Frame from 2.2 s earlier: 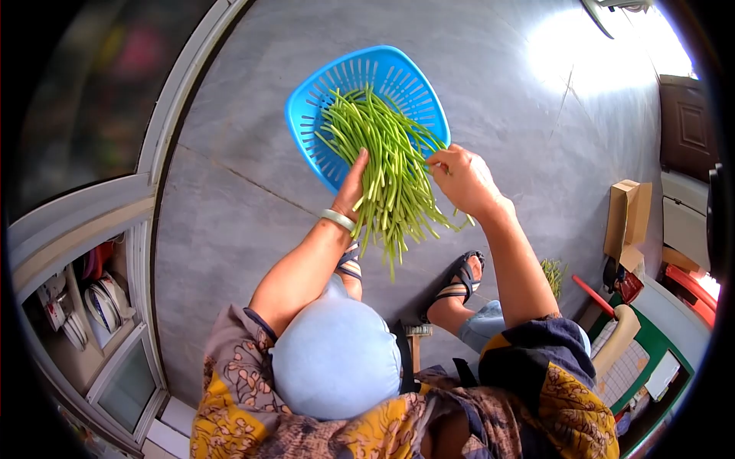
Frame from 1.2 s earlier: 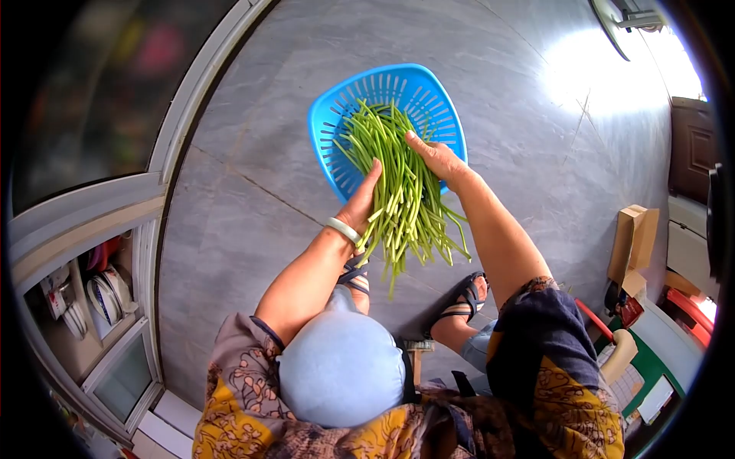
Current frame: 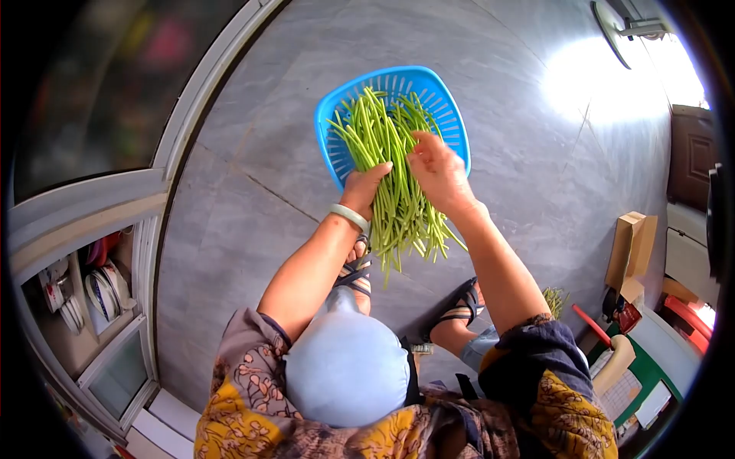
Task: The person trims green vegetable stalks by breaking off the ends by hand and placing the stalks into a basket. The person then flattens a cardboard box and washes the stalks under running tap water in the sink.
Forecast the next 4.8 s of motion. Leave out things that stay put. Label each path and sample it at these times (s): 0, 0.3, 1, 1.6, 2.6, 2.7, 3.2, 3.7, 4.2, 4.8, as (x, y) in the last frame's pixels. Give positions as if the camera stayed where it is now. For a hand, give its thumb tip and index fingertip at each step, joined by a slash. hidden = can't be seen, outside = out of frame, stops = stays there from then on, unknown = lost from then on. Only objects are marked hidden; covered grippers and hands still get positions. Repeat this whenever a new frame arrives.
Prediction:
blue plastic basket: (393, 133) (393, 133) (393, 133) (393, 133) (424, 159) (454, 182) (633, 251) (492, 80) (546, 135) hidden
bunch of green stalks: (388, 174) (385, 178) (382, 172) (400, 168) (473, 259) stops
left hand: (386, 165)/(392, 161) (374, 171)/(379, 165) (373, 160)/(377, 153) (391, 158)/(385, 138) (358, 181)/(362, 175) (380, 200)/(383, 188) (599, 230)/(575, 229) (433, 103)/(439, 104) (482, 224)/(476, 210) unknown
right hand: (409, 159)/(418, 136) (400, 172)/(393, 165) (379, 174)/(379, 171) (454, 150)/(454, 141) (485, 193)/(481, 193) (515, 208)/(510, 204) (626, 272)/(610, 266) (529, 134)/(522, 131) (590, 227)/(581, 224) unknown

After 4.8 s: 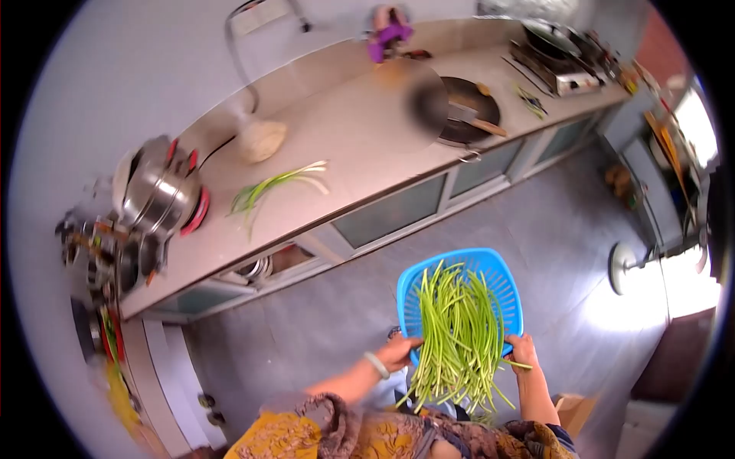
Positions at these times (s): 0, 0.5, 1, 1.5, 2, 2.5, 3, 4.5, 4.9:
blue plastic basket: (459, 308) (431, 323) (270, 387) (176, 381) (135, 370) (114, 343) (110, 277) (130, 263) (130, 263)
bunch of green stalks: (458, 333) (458, 333) (458, 333) (458, 333) (458, 333) (458, 333) (458, 333) (458, 333) (129, 278)
left hand: (424, 339)/(433, 335) (404, 369)/(413, 359) (282, 427)/(291, 418) (186, 413)/(193, 407) (148, 404)/(153, 398) (118, 371)/(123, 367) (105, 298)/(109, 296) (123, 283)/(123, 279) (117, 279)/(118, 275)
right hand: (508, 336)/(504, 337) (500, 332)/(492, 328) (313, 369)/(319, 371) (193, 371)/(197, 371) (142, 360)/(146, 362) (121, 340)/(124, 343) (117, 274)/(120, 275) (124, 268)/(138, 257) (127, 268)/(136, 258)

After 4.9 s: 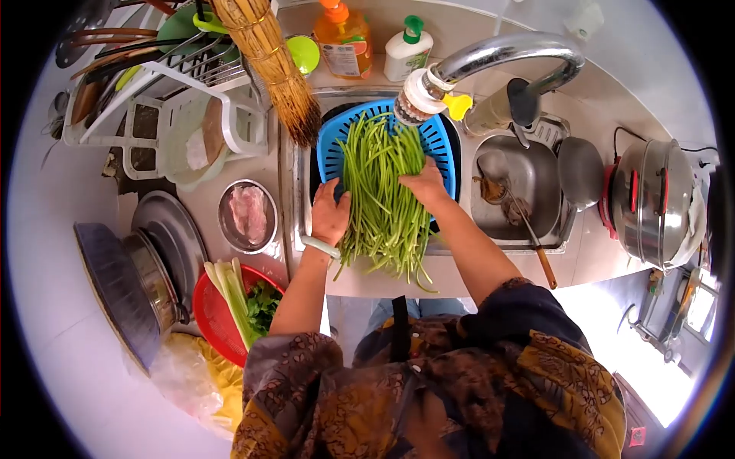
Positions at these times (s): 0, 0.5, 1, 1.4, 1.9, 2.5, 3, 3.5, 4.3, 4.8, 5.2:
bunch of green stalks: (385, 195) (403, 199) (388, 193) (383, 200) (382, 204) (382, 205) (384, 205) (388, 205) (463, 193) (446, 190) (465, 182)
left hand: (345, 194)/(334, 179) (404, 168)/(394, 177) (420, 162)/(419, 157) (407, 162)/(411, 159) (399, 164)/(405, 158) (402, 162)/(410, 150) (398, 166)/(409, 152) (400, 171)/(407, 159) (419, 149)/(442, 147) (381, 156)/(407, 149) (414, 151)/(432, 145)
right hand: (400, 177)/(420, 157) (411, 175)/(429, 157) (402, 186)/(421, 149) (389, 191)/(405, 146) (467, 186)/(468, 182) (453, 174)/(455, 178) (417, 163)/(419, 169) (419, 142)/(421, 144) (435, 150)/(435, 148) (403, 172)/(412, 164) (430, 176)/(433, 155)

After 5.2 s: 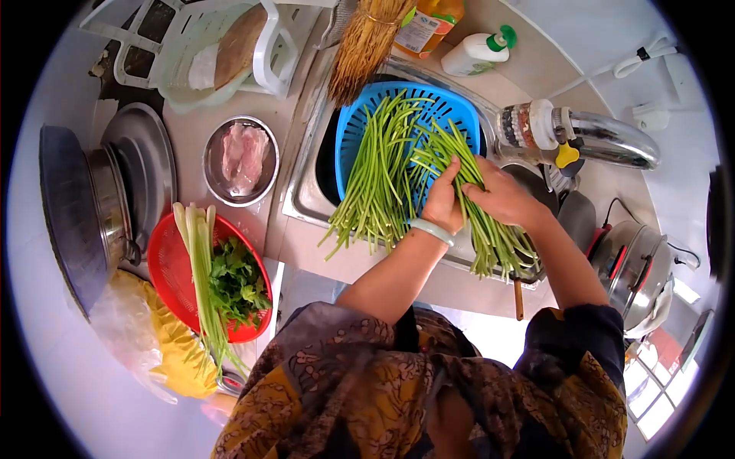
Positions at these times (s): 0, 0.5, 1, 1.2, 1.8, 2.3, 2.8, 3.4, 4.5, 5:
bunch of green stalks: (471, 195) (450, 179) (457, 200) (454, 197) (452, 187) (467, 191) (473, 188) (469, 189) (465, 193) (460, 196)
left hand: (454, 154)/(473, 156) (403, 138)/(434, 132) (445, 154)/(460, 163) (469, 173)/(472, 167) (469, 176)/(465, 168) (491, 188)/(486, 168) (499, 191)/(464, 156) (494, 192)/(479, 153) (487, 196)/(475, 159) (484, 186)/(481, 184)
right hand: (466, 187)/(471, 166) (426, 159)/(450, 148) (450, 187)/(461, 163) (457, 206)/(467, 166) (471, 204)/(467, 173) (450, 168)/(456, 139) (466, 151)/(467, 131) (459, 154)/(457, 132) (462, 110)/(471, 112) (512, 158)/(505, 147)

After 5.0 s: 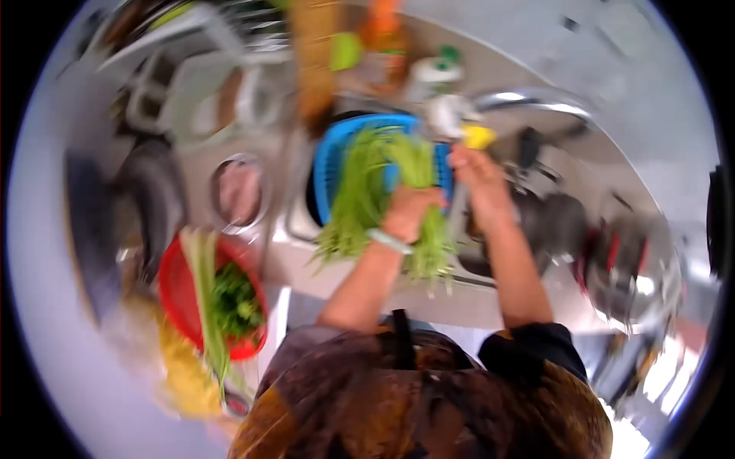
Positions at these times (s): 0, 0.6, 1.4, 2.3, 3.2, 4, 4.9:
bunch of green stalks: (423, 204) (440, 202) (413, 195) (404, 194) (406, 193) (401, 175) (410, 178)
left hand: (443, 192)/(441, 191) (445, 181)/(446, 163) (402, 164)/(416, 162) (407, 167)/(414, 167) (423, 180)/(423, 168) (419, 162)/(421, 157) (382, 147)/(395, 152)
right hand: (460, 160)/(455, 152) (508, 183)/(502, 182) (414, 185)/(427, 166) (416, 197)/(423, 164) (377, 131)/(394, 128) (384, 98)/(381, 104) (403, 156)/(402, 151)

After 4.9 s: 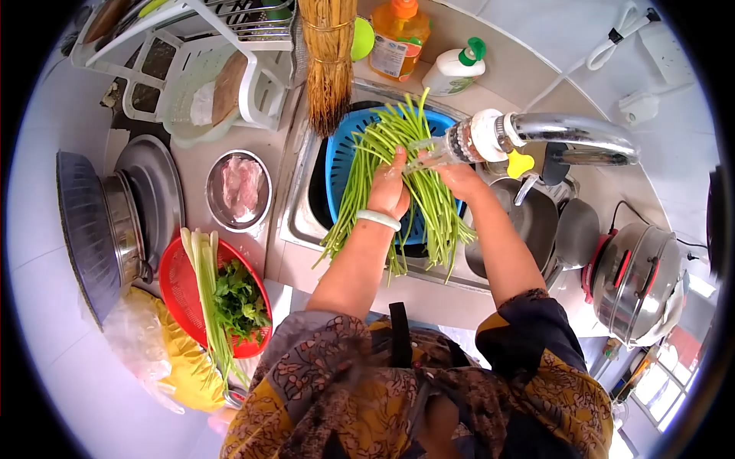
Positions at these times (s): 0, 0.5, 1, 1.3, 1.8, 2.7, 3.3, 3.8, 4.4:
bunch of green stalks: (426, 181) (423, 184) (423, 187) (420, 190) (416, 167) (417, 142) (409, 116) (398, 114) (406, 129)
left hand: (397, 146)/(410, 151) (391, 148)/(410, 145) (407, 154)/(416, 148) (420, 154)/(427, 150) (428, 144)/(422, 135) (453, 146)/(438, 129) (455, 120)/(428, 92) (452, 114)/(412, 77) (442, 131)/(418, 101)
right hand: (420, 157)/(418, 150) (407, 171)/(410, 152) (423, 155)/(419, 152) (416, 186)/(419, 177) (421, 159)/(411, 146) (454, 158)/(439, 152) (448, 138)/(430, 146) (446, 154)/(411, 158) (444, 161)/(423, 170)

